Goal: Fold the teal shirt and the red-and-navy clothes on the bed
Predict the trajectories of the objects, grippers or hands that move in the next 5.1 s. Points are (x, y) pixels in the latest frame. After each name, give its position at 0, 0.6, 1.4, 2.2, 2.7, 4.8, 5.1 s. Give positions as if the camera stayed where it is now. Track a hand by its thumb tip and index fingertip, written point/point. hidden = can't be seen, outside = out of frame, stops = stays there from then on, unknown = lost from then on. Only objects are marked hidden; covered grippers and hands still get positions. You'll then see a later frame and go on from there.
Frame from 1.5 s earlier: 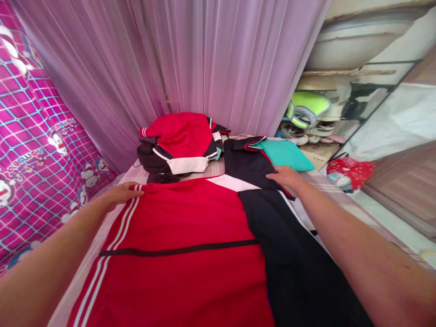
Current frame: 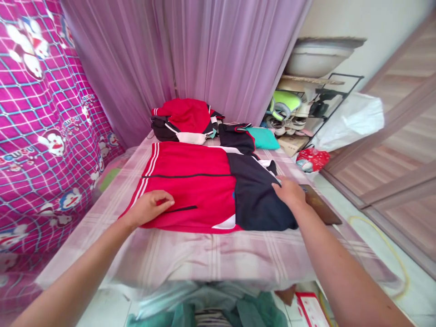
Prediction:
left hand: (174, 202)/(174, 203) (155, 215)/(154, 218) (136, 219)/(141, 217) (180, 212)/(181, 200) (175, 231)/(182, 216) unknown
right hand: (274, 183)/(275, 177) (229, 231)/(229, 232) (240, 228)/(240, 235) (203, 204)/(198, 192) (195, 222)/(189, 215) (282, 183)/(278, 178) (272, 182)/(276, 182)

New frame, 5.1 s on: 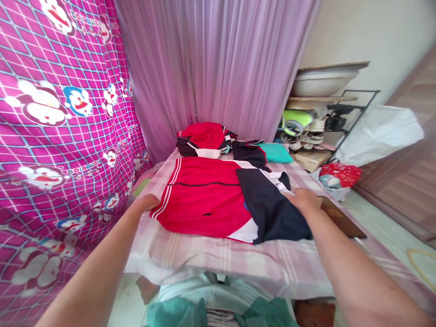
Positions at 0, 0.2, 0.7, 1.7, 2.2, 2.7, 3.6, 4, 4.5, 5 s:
red and navy zip jacket: (225, 194) (226, 193) (227, 193) (227, 194) (223, 200) (222, 204) (222, 198) (221, 200) (225, 195) (225, 190)
left hand: (161, 204)/(158, 207) (159, 202)/(157, 207) (162, 196)/(156, 205) (171, 190)/(168, 191) unknown
right hand: (284, 191)/(289, 192) (288, 192)/(290, 195) (289, 187)/(294, 185) (268, 187)/(269, 181) (276, 174)/(276, 173) (277, 174)/(276, 171) (235, 160)/(233, 160) (231, 158)/(232, 159) (224, 186)/(224, 179) (223, 211)/(219, 211)

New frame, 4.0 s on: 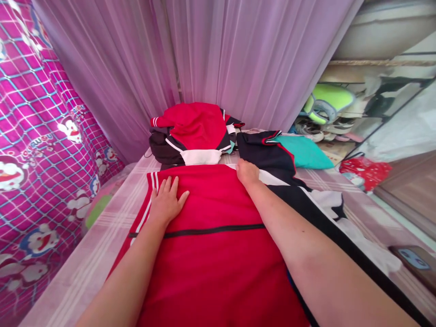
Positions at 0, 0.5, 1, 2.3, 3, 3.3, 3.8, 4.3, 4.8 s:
red and navy zip jacket: (228, 241) (237, 240) (248, 266) stops
left hand: (187, 191)/(177, 176) (187, 191)/(180, 177) outside/(219, 317) outside outside outside outside outside outside
right hand: (238, 163)/(239, 162) (235, 227)/(233, 209) (249, 322)/(239, 324) outside (246, 325)/outside (248, 326)/outside outside outside outside

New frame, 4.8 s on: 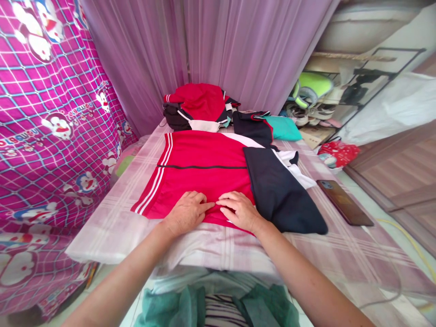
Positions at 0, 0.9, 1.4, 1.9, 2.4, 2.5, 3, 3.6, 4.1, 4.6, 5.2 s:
left hand: (204, 211)/(216, 206) (199, 209)/(210, 203) (182, 210)/(183, 211) (177, 211)/(178, 211) (190, 215)/(192, 205) (186, 218)/(191, 206) (163, 211)/(164, 208) (154, 217)/(156, 212) (154, 212)/(160, 204) (152, 218)/(154, 217) (161, 178)/(158, 176)
right hand: (222, 208)/(215, 205) (223, 211)/(215, 210) (224, 212)/(214, 210) (224, 211)/(215, 209) (223, 210)/(214, 206) (225, 208)/(216, 202) (245, 226)/(243, 228) (253, 229)/(252, 234) (257, 210)/(252, 211) (253, 231)/(250, 238) (237, 201)/(233, 205)

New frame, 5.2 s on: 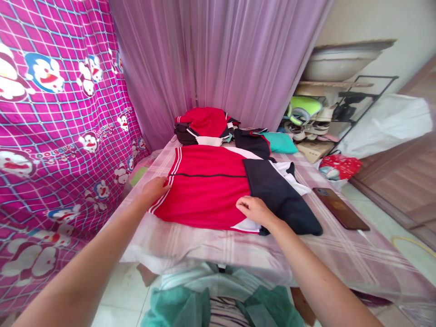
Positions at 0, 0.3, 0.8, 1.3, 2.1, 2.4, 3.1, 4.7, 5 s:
left hand: (171, 186)/(168, 184) (173, 174)/(169, 177) (180, 156)/(175, 156) (180, 143)/(178, 145) (173, 176)/(167, 171) (163, 188)/(161, 185) (161, 188)/(159, 187) (201, 219)/(205, 204) (200, 222)/(204, 204)
right hand: (238, 206)/(235, 210) (238, 190)/(234, 194) (233, 152)/(231, 150) (236, 143)/(237, 145) (223, 181)/(220, 174) (227, 197)/(225, 188) (234, 196)/(231, 190) unknown

